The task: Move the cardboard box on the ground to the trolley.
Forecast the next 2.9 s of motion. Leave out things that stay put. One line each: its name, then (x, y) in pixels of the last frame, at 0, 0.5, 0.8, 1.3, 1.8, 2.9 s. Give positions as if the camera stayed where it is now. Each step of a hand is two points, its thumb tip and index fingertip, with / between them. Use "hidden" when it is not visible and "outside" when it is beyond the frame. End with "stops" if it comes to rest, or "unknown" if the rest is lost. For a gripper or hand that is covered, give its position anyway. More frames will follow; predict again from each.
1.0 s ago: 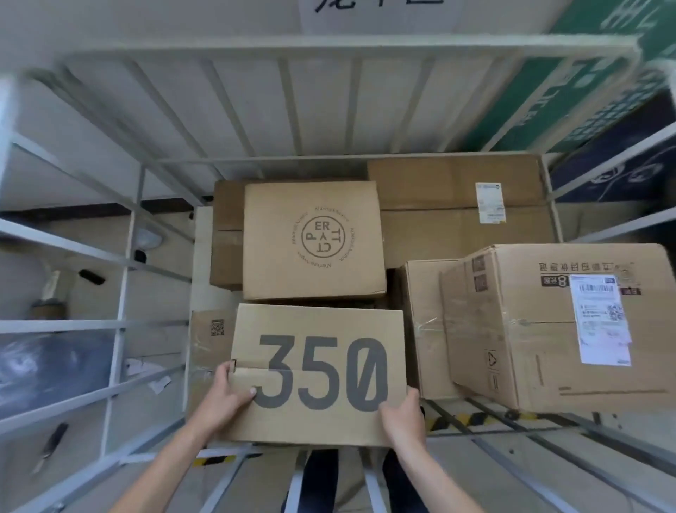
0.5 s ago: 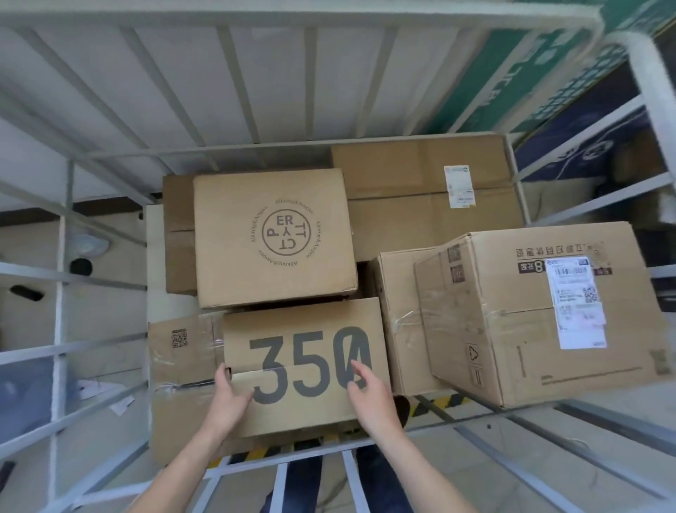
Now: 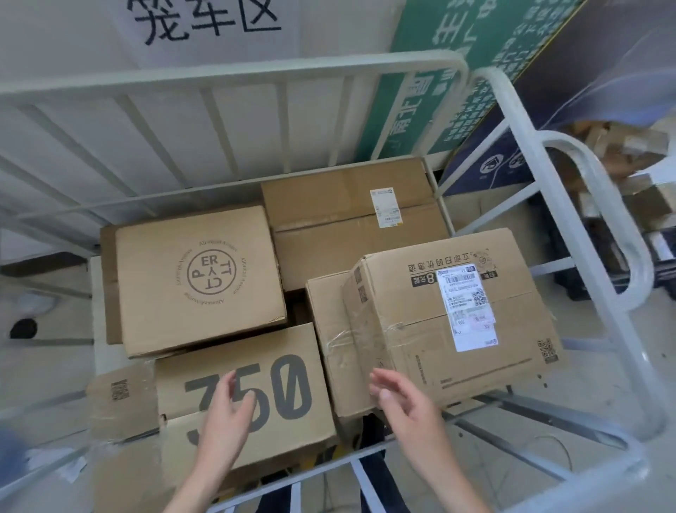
cardboard box with large white shipping label and black 8 print: (457, 314) (457, 314) (449, 315) (378, 162) (339, 207) (335, 206)
left hand: (251, 390)/(234, 368) (383, 309)/(347, 303) (396, 315)/(377, 315) (331, 183)/(329, 167) (301, 233)/(289, 223) (365, 373)/(351, 334)
right hand: (379, 394)/(369, 374) (550, 332)/(548, 319) (536, 326)/(532, 312) (448, 197)/(445, 187) (402, 236)/(406, 220) (451, 340)/(478, 312)

